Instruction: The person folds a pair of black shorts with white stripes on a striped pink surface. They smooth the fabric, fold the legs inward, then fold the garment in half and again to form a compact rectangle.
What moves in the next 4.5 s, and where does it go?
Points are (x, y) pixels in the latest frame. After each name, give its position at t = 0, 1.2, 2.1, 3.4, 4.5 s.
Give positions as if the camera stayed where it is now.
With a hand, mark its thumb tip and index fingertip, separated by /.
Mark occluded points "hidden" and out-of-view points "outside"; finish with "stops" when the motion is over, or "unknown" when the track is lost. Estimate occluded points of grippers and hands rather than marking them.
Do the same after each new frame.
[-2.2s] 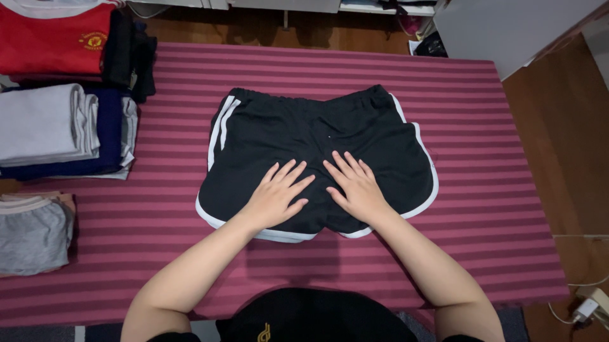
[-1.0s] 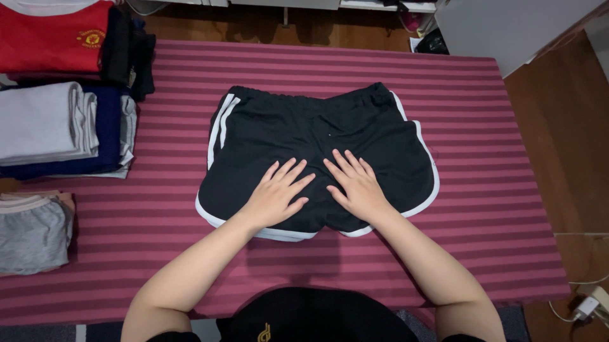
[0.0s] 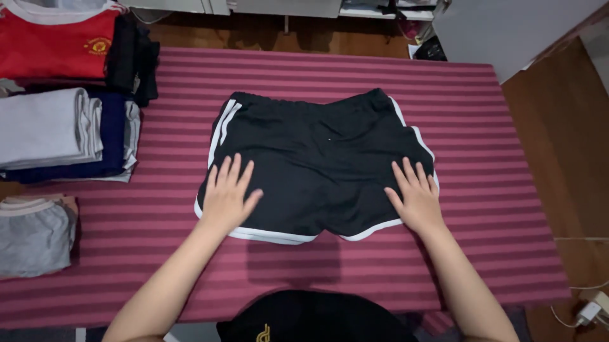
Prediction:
black shorts with white stripes: (318, 165) (319, 158) (322, 241) (320, 196) (319, 170)
left hand: (261, 192)/(252, 163) (258, 197)/(266, 187) (170, 137)/(180, 126) (254, 107)/(226, 112) (247, 86)/(234, 81)
right hand: (388, 190)/(393, 165) (379, 208)/(371, 199) (496, 150)/(485, 140) (382, 117)/(395, 112) (378, 88)/(390, 87)

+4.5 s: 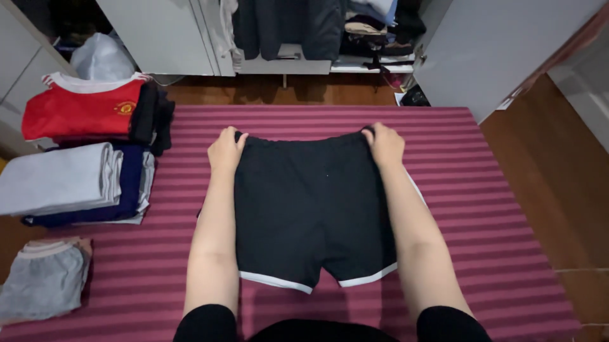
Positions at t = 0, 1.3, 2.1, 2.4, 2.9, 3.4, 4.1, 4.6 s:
left hand: (246, 135)/(235, 131) (309, 201)/(312, 180) (298, 195)/(298, 177) (295, 189)/(274, 166) (297, 205)/(292, 180) (301, 266)/(307, 235) (303, 293)/(319, 279) (281, 233)/(288, 231)
right hand: (363, 131)/(374, 129) (334, 186)/(327, 172) (318, 197)/(313, 179) (321, 191)/(331, 166) (325, 208)/(327, 182) (339, 253)/(332, 226) (337, 275)/(327, 252) (353, 238)/(348, 226)

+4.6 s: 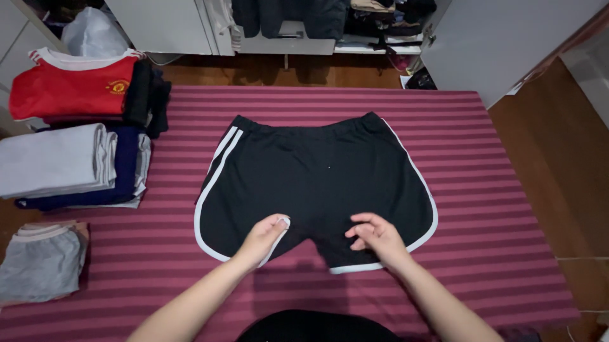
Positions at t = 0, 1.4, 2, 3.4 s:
left hand: (283, 222)/(291, 220) (311, 286)/(318, 275) (333, 277)/(333, 273) (331, 274)/(333, 274)
right hand: (358, 229)/(353, 217) (339, 279)/(336, 272) (348, 250)/(345, 248) (436, 207)/(448, 195)

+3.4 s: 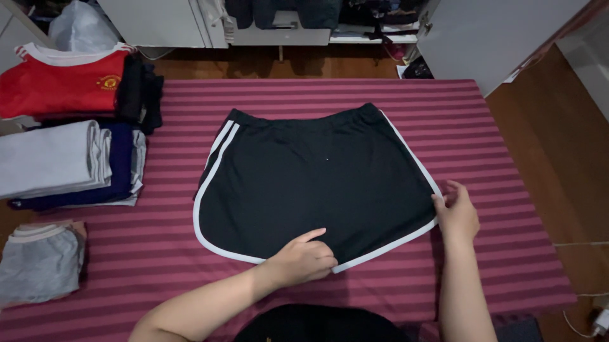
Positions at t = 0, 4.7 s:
left hand: (332, 266)/(334, 266) (317, 189)/(317, 162)
right hand: (436, 196)/(448, 184) (335, 198)/(332, 174)

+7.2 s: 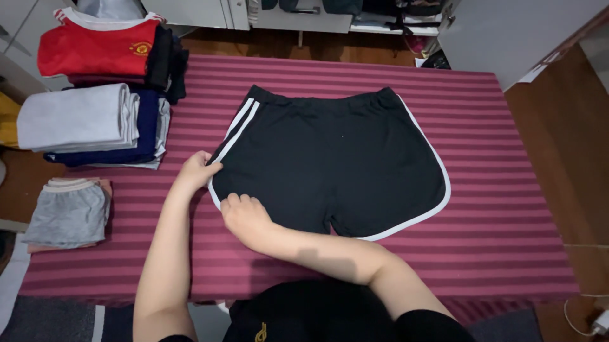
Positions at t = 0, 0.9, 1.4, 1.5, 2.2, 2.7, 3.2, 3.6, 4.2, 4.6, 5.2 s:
black shorts with white stripes: (328, 165) (340, 157) (363, 159) (367, 161) (380, 167) (383, 164) (331, 188) (324, 167) (323, 162) stops
left hand: (222, 166)/(216, 162) (251, 95)/(239, 92) (335, 60)/(326, 54) (356, 62)/(348, 58) (400, 111)/(408, 103) (381, 97)/(382, 83) (267, 155)/(271, 141) (274, 121)/(272, 113) (318, 143)/(323, 128) (322, 150)/(327, 133) (320, 151)/(322, 131)
right hand: (228, 214)/(230, 206) (242, 183)/(240, 182) (335, 176)/(330, 166) (374, 176)/(369, 165) (440, 168)/(451, 162) (445, 164)/(449, 157) (445, 141)/(454, 132) (375, 113)/(379, 105) (324, 147)/(320, 135) (307, 267)/(297, 253) (317, 151)/(321, 131)

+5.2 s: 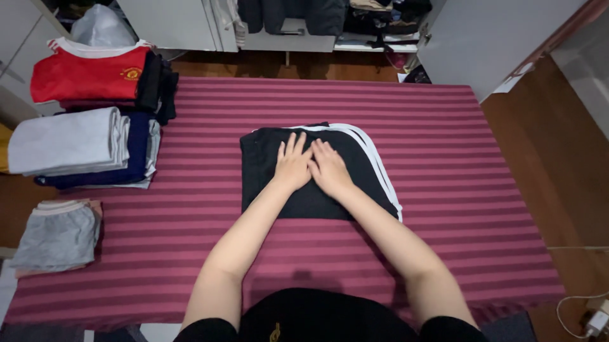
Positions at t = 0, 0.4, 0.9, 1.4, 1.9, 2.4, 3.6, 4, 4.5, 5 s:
left hand: (312, 164)/(313, 145) (317, 153)/(304, 115) (337, 132)/(325, 125) (346, 126)/(345, 120) (351, 133)/(343, 127) (347, 124)/(345, 122) (369, 154)/(355, 126) (377, 164)/(355, 132) (370, 177)/(378, 150) (355, 130)/(358, 126)
right hand: (309, 164)/(312, 144) (313, 162)/(319, 143) (310, 162)/(314, 144) (314, 183)/(315, 162) (362, 204)/(374, 181) (362, 201)/(373, 178) (362, 202)/(374, 179) (362, 202)/(374, 179) (362, 204)/(374, 181) (373, 195)/(377, 182)

